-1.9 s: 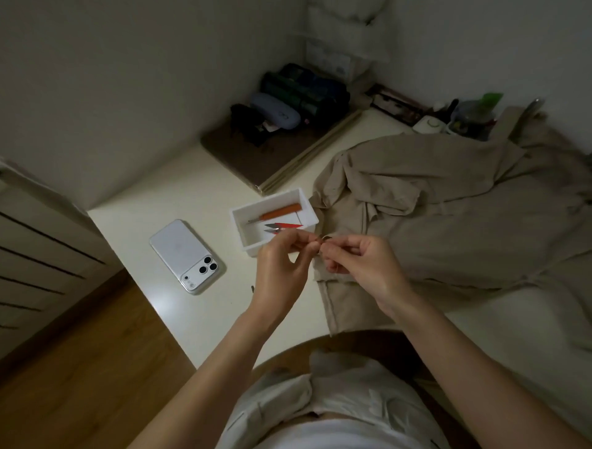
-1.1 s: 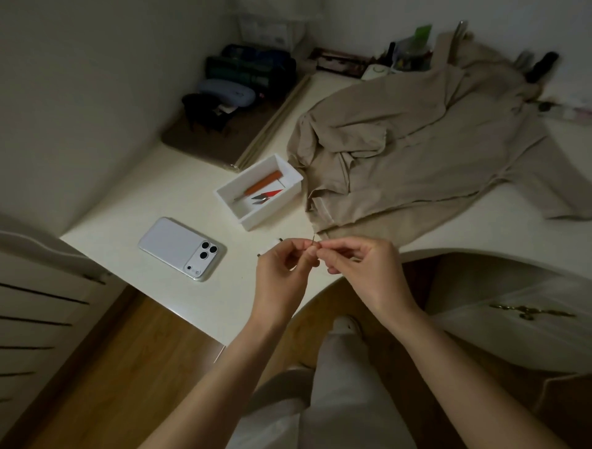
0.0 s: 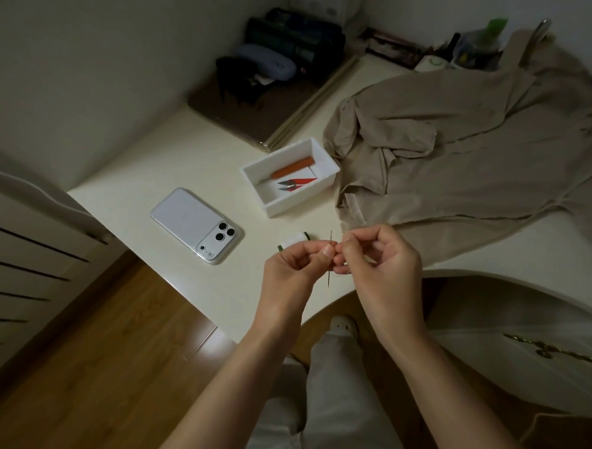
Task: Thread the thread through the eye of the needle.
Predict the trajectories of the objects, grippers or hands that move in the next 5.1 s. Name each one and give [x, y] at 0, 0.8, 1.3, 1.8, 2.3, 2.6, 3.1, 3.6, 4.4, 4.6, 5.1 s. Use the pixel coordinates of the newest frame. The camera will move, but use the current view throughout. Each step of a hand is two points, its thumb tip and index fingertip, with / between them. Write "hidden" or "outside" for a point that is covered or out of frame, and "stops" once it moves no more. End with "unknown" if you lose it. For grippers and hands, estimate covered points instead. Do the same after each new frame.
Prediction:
sewing needle: [330, 257] [319, 247] [314, 250] [316, 253] [318, 255] [318, 257] [316, 254] [316, 257] [313, 256] [309, 262] [308, 263]
left hand: [332, 248]/[339, 250] [321, 251]/[328, 248] [319, 251]/[324, 247] [320, 251]/[327, 249] [323, 253]/[327, 249] [323, 254]/[327, 250] [322, 257]/[328, 252] [323, 258]/[326, 253] [318, 253]/[323, 250] [317, 253]/[319, 250] [317, 256]/[319, 253]
right hand: [339, 238]/[345, 235] [327, 240]/[328, 241] [319, 242]/[321, 242] [320, 243]/[322, 243] [322, 244]/[327, 245] [322, 245]/[327, 245] [319, 249]/[323, 248] [321, 249]/[326, 250] [318, 249]/[323, 251] [317, 248]/[322, 249] [314, 249]/[319, 249]

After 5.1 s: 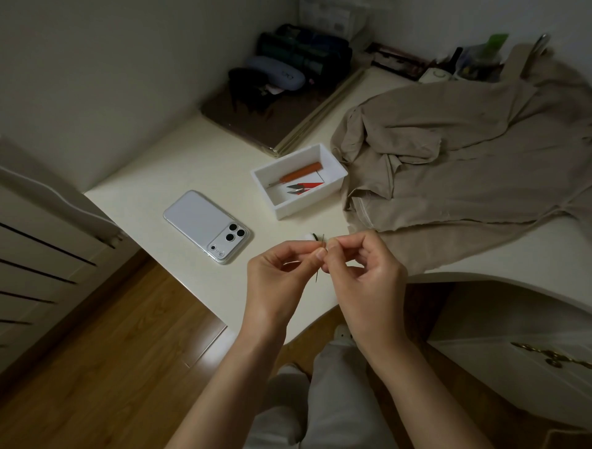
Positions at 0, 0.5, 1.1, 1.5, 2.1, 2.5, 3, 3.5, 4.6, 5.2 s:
sewing needle: [320, 256] [321, 258] [327, 257] [332, 248] [335, 250] [337, 250] [336, 249] [332, 241] [340, 182] [333, 173]
left hand: [329, 250]/[331, 247] [329, 251]/[332, 248] [337, 253]/[338, 248] [339, 255]/[342, 251] [334, 254]/[336, 248] [336, 246]/[341, 232] [339, 237]/[339, 236] [337, 216]/[342, 211] [334, 182]/[343, 182] [316, 169]/[323, 175]
right hand: [326, 243]/[331, 243] [326, 245]/[331, 244] [332, 243]/[337, 244] [333, 247]/[337, 246] [332, 246]/[331, 244] [340, 241]/[338, 239] [333, 238]/[335, 234] [337, 216]/[336, 215] [337, 174]/[336, 177] [338, 169]/[341, 155]

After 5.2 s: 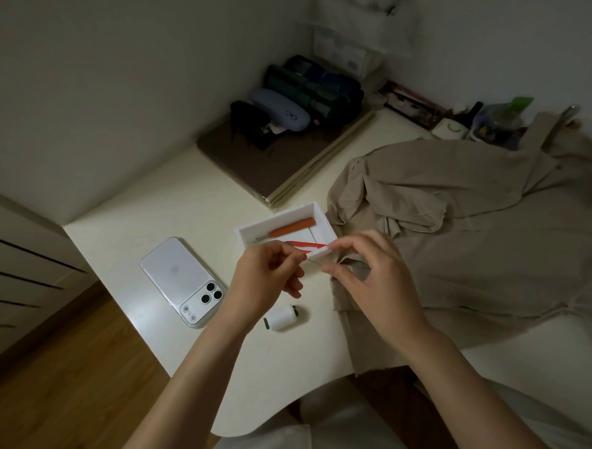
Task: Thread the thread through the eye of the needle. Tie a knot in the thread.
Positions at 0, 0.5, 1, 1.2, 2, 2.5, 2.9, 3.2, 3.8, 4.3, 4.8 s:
sewing needle: [316, 262] [324, 255] [343, 255] [348, 256] [342, 243] [354, 229] [359, 205] [370, 185] [328, 239] [322, 277] [425, 237]
white thread spool: [281, 318] [281, 318] [281, 318] [281, 318] [281, 318] [281, 318] [281, 318] [281, 318] [281, 318] [270, 335] [330, 259]
white thread strand: hidden [317, 252] [320, 250] [322, 252] [307, 233] [314, 221] [344, 208] [343, 197] [304, 270] [357, 246] [406, 223]
left hand: [299, 255]/[305, 264] [301, 253]/[309, 262] [287, 249]/[297, 257] [278, 238]/[293, 243] [261, 201]/[272, 201] [251, 185]/[270, 185] [296, 191]/[310, 197] [312, 217]/[316, 220] [270, 327]/[271, 334] [279, 344]/[288, 345] [362, 232]/[364, 238]
right hand: [321, 266]/[327, 244] [330, 260]/[326, 256] [348, 256]/[345, 254] [357, 257]/[355, 256] [348, 240]/[345, 241] [357, 226]/[355, 229] [366, 200]/[363, 204] [375, 179]/[372, 183] [334, 236]/[331, 238] [328, 273]/[326, 278] [438, 208]/[435, 210]

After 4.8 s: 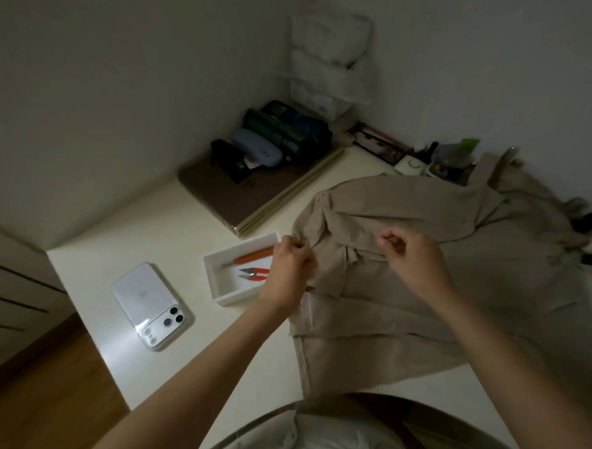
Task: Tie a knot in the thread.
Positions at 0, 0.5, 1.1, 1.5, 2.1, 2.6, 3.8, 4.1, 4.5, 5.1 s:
sewing needle: [370, 265] [458, 233] [515, 282] [506, 354] [506, 314] [472, 271] [510, 278] [517, 287] [503, 278] [503, 282]
white thread spool: [298, 278] [341, 233] stops
white thread strand: [357, 251] [401, 232] [430, 255] [426, 308] [422, 279] [436, 264] [439, 271] [444, 271] [488, 276] [463, 269]
left hand: [314, 259]/[316, 264] [323, 231]/[325, 239] [345, 243]/[347, 249] [353, 270]/[352, 278] [340, 252]/[347, 259] [400, 267]/[403, 256] [367, 266]/[370, 273] [362, 267]/[363, 266] [483, 280]/[483, 273] [441, 283]/[445, 290]
right hand: [379, 239]/[377, 240] [459, 233]/[457, 237] [522, 290]/[518, 294] [512, 356]/[507, 362] [515, 322]/[512, 326] [471, 272]/[472, 278] [518, 279]/[519, 285] [526, 288]/[524, 293] [512, 281]/[511, 285] [513, 286]/[512, 289]

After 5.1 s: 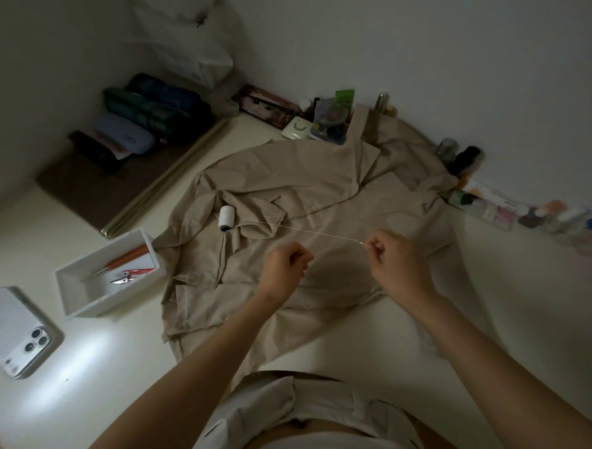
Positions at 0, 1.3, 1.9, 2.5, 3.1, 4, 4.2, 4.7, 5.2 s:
sewing needle: [363, 243] [400, 251] hidden hidden hidden hidden hidden hidden hidden
white thread strand: [326, 236] [363, 247] [328, 250] [325, 252] [321, 254] [317, 257] [308, 259] [283, 264] [282, 283]
left hand: [307, 254]/[310, 261] [320, 241]/[328, 253] [322, 245]/[327, 257] [296, 241]/[305, 252] [279, 242]/[287, 252] [268, 245]/[275, 252] [277, 249]/[283, 256] [270, 256]/[272, 255] [287, 283]/[295, 288]
right hand: [371, 245]/[370, 248] [409, 255]/[406, 260] [328, 251]/[328, 256] [330, 261]/[336, 227] [347, 259]/[352, 266] [352, 264]/[355, 277] [323, 273]/[329, 240] [289, 265]/[292, 270] [291, 281]/[290, 288]

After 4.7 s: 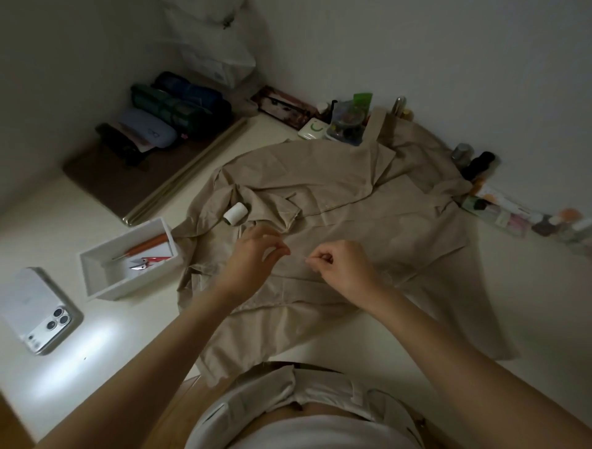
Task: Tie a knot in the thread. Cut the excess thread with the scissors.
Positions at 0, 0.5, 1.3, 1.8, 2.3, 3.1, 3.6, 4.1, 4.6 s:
white thread strand: [298, 257] [296, 275] [282, 291] [272, 292] [269, 297] [242, 306] hidden hidden hidden
red thread snips: [150, 262] [150, 262] [150, 262] [150, 262] [150, 262] [150, 262] [150, 262] [143, 262] [110, 252]
left hand: [285, 249]/[287, 248] [301, 275]/[309, 281] [271, 266]/[274, 268] [263, 271]/[267, 273] [250, 273]/[255, 271] [238, 294]/[242, 299] [157, 306]/[161, 305] [128, 304]/[131, 304] [130, 300]/[136, 305]
right hand: [304, 258]/[306, 263] [304, 274]/[303, 281] [297, 298]/[296, 270] [278, 298]/[275, 303] [286, 312]/[281, 310] [231, 278]/[233, 283] [153, 249]/[155, 242] [143, 254]/[143, 241] [106, 260]/[109, 244]

